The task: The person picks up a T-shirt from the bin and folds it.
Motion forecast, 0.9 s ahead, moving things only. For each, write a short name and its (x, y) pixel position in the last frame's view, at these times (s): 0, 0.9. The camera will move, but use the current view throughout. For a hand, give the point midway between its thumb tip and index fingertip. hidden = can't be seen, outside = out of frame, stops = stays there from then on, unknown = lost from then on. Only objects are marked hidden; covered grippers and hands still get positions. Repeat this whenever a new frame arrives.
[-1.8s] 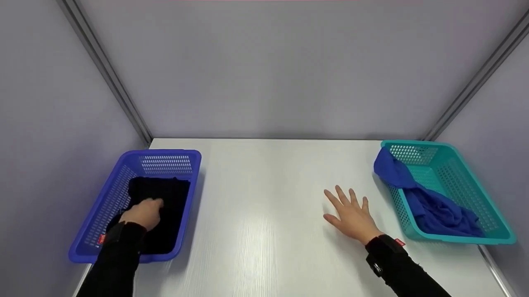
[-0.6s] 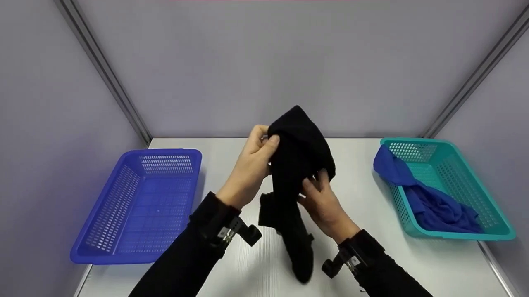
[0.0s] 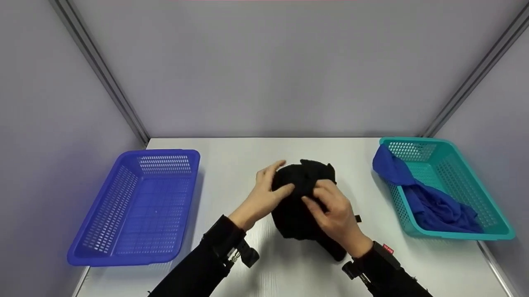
black T-shirt: (301, 206) (310, 226)
left hand: (287, 172) (292, 205)
right hand: (304, 196) (326, 195)

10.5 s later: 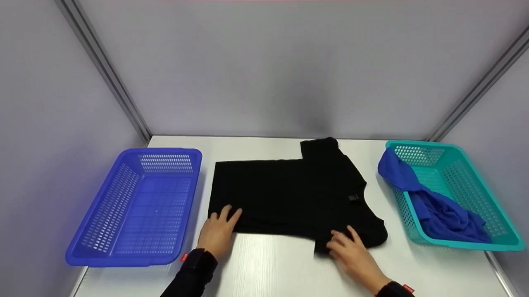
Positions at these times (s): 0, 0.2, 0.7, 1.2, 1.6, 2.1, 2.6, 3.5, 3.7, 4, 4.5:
black T-shirt: (294, 196) (295, 196) (297, 199) (298, 200) (297, 201) (298, 204) (300, 213) (302, 223) stops
left hand: (232, 220) (233, 221) (233, 223) (233, 215) (236, 218) (228, 226) (222, 240) (225, 227) (223, 227) (222, 227) (220, 224)
right hand: (330, 247) (346, 224) (349, 217) (337, 250) (362, 233) (379, 229) (402, 240) (371, 215) (375, 211) (369, 210) (367, 201)

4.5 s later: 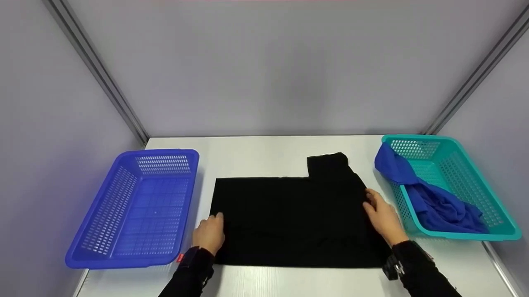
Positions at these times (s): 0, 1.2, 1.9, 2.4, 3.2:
black T-shirt: (298, 219) (300, 229) (300, 239) (298, 237) (296, 214)
left hand: (219, 223) (226, 213) (229, 219) (227, 202) (217, 171)
right hand: (364, 196) (353, 214) (357, 208) (362, 195) (365, 156)

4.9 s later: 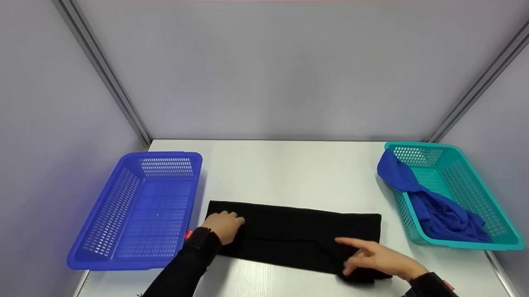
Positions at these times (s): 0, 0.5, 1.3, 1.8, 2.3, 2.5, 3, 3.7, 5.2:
black T-shirt: (294, 238) (296, 234) (290, 220) (294, 200) (288, 189) (289, 190) (286, 190) (287, 199) (287, 206)
left hand: (234, 227) (241, 240) (287, 266) (290, 240) (281, 226) (277, 241) (271, 239) (268, 251) (263, 230)
right hand: (344, 249) (344, 240) (307, 212) (291, 225) (286, 238) (290, 241) (307, 236) (316, 254) (303, 208)

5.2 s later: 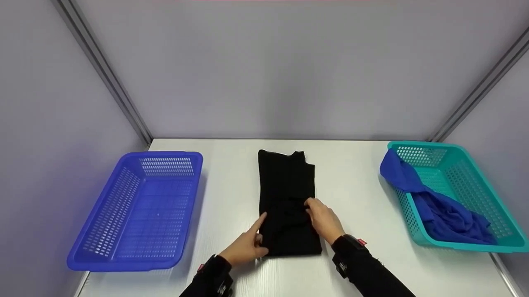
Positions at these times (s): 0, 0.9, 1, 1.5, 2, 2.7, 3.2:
black T-shirt: (288, 206) (285, 207) (285, 207) (287, 205) (288, 245) (288, 238) (289, 237)
left hand: (265, 231) (261, 259) (260, 259) (259, 247) (262, 220) (261, 212) (267, 226)
right hand: (304, 208) (299, 235) (300, 253) (316, 236) (315, 227) (312, 217) (308, 226)

